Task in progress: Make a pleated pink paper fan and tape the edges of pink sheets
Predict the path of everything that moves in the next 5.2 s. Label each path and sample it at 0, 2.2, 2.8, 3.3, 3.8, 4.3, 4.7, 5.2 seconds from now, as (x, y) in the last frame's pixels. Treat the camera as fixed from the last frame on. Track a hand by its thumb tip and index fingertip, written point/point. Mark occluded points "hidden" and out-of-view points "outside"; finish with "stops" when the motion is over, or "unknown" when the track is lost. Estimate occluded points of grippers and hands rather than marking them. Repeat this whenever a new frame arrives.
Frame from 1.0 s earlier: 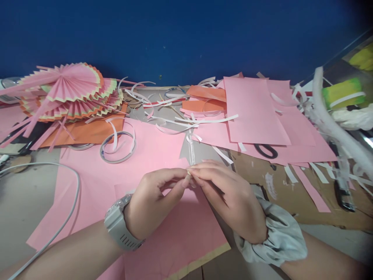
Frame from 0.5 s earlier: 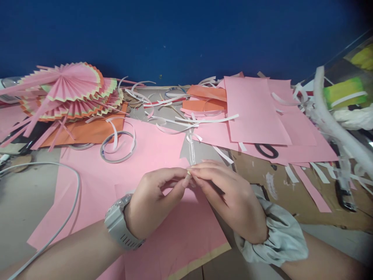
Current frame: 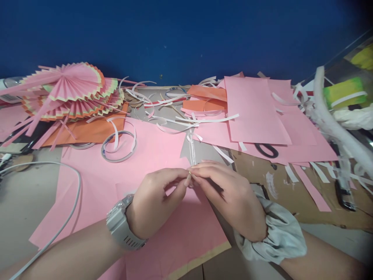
narrow pale yellow paper strip: (189, 177) (179, 166) (206, 168) (199, 199) (178, 204) (178, 192) (172, 224) (166, 204)
small pink sheet with yellow edging: (173, 232) (173, 232) (173, 232) (173, 232) (173, 232) (170, 241) (186, 243) (176, 273)
left hand: (187, 182)/(198, 179) (206, 22)/(200, 24) (205, 165)/(203, 188) (186, 197)/(196, 211) (153, 177)/(172, 188) (162, 273)/(169, 213) (171, 270)/(185, 233) outside/(185, 260)
right hand: (198, 179)/(189, 176) (218, 154)/(211, 165) (221, 168)/(211, 166) (217, 206)/(208, 182) (195, 204)/(190, 210) (199, 189)/(191, 194) (185, 216)/(185, 228) (165, 198)/(170, 206)

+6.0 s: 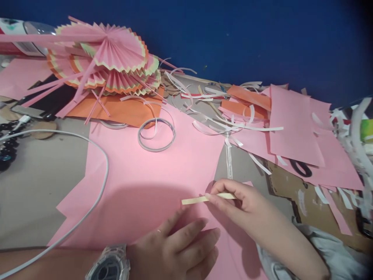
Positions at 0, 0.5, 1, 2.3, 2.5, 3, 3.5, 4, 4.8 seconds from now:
left hand: (203, 264)/(215, 252) (199, 261)/(211, 250) (203, 269)/(207, 231) (196, 261)/(201, 237) (194, 259)/(200, 236) (195, 262)/(200, 237) (195, 259)/(202, 235) (194, 257)/(201, 233) (197, 257)/(200, 229)

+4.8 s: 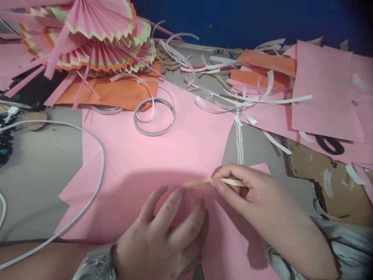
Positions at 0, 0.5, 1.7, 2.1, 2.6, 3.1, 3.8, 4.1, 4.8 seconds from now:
narrow pale yellow paper strip: (210, 180) (209, 180) (207, 181) (222, 177) (221, 181) (217, 182) stops
left hand: (203, 241)/(207, 214) (199, 238)/(202, 203) (184, 247)/(188, 188) (204, 251)/(209, 183) (210, 263)/(205, 183) (207, 252)/(209, 185) (192, 218)/(208, 186) (203, 239)/(208, 186) (205, 242)/(208, 185)
right hand: (216, 180)/(215, 185) (214, 180)/(216, 187) (216, 178)/(219, 187) (225, 175)/(227, 189) (233, 171)/(242, 184) (229, 180)/(235, 193) (233, 179)/(237, 192) (232, 179)/(235, 192) (231, 178)/(234, 190)

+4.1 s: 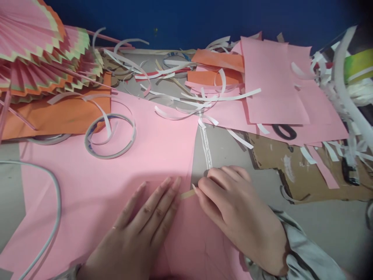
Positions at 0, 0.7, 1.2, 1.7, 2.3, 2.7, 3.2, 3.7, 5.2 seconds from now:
narrow pale yellow paper strip: (191, 194) (191, 193) (191, 193) (192, 192) (194, 192) (194, 194) (186, 203) (185, 197) (195, 191)
small pink sheet with yellow edging: (209, 244) (209, 244) (209, 244) (209, 244) (209, 244) (209, 244) (203, 250) (200, 252) (202, 248)
left hand: (182, 262)/(180, 200) (184, 265)/(181, 199) (183, 267)/(180, 200) (188, 276)/(188, 201) (185, 259)/(185, 194) (185, 258)/(186, 197) (181, 267)/(167, 205) outside/(182, 201) (189, 275)/(188, 199)
right hand: (202, 187)/(207, 200) (202, 186)/(206, 198) (201, 187)/(206, 198) (201, 186)/(208, 200) (209, 188)/(212, 197) (209, 190)/(210, 197) (202, 194)/(208, 204) (193, 189)/(201, 197) (203, 185)/(205, 187)

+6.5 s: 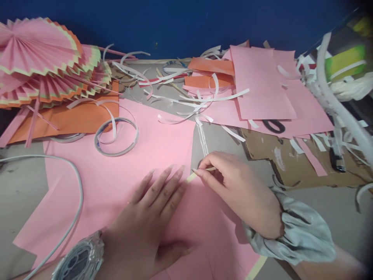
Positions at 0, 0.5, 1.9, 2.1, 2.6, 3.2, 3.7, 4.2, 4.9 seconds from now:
narrow pale yellow paper strip: (193, 177) (190, 178) (191, 177) (192, 176) (192, 175) (194, 173) (193, 176) (188, 184) (187, 191)
small pink sheet with yellow edging: (203, 231) (203, 231) (203, 231) (203, 231) (203, 231) (203, 231) (203, 231) (205, 233) (202, 242)
right hand: (202, 169)/(203, 175) (204, 169)/(199, 170) (200, 171)/(205, 176) (201, 169)/(204, 174) (201, 170)/(204, 175) (206, 165)/(204, 163) (202, 166)/(202, 158) (201, 176)/(208, 178) (210, 167)/(201, 176)

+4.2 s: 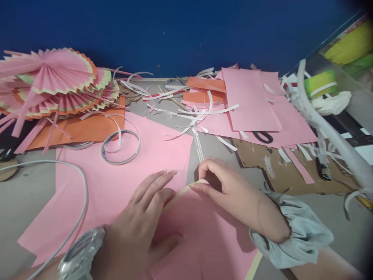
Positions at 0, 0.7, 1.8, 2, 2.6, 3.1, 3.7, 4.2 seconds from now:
narrow pale yellow paper strip: (186, 189) (184, 195) (260, 158) (252, 150) (233, 189) (227, 180) (219, 179) (212, 181)
small pink sheet with yellow edging: (201, 237) (198, 247) (273, 210) (286, 204) (263, 233) (261, 244) (253, 241) (249, 241)
large plain pink sheet: (117, 196) (117, 196) (117, 196) (123, 201) (139, 213) (142, 221) stops
left hand: (177, 223)/(178, 190) (167, 206)/(170, 219) (165, 202)/(175, 211) (153, 242)/(167, 203) (207, 267)/(190, 192) (196, 200)/(204, 201) (193, 190)/(194, 202) (192, 188)/(191, 198)
right hand: (197, 182)/(203, 184) (204, 173)/(197, 181) (339, 149)/(316, 152) (322, 137)/(305, 140) (303, 154)/(287, 153) (270, 164)/(256, 163) (263, 164)/(252, 167) (259, 163)/(245, 167)

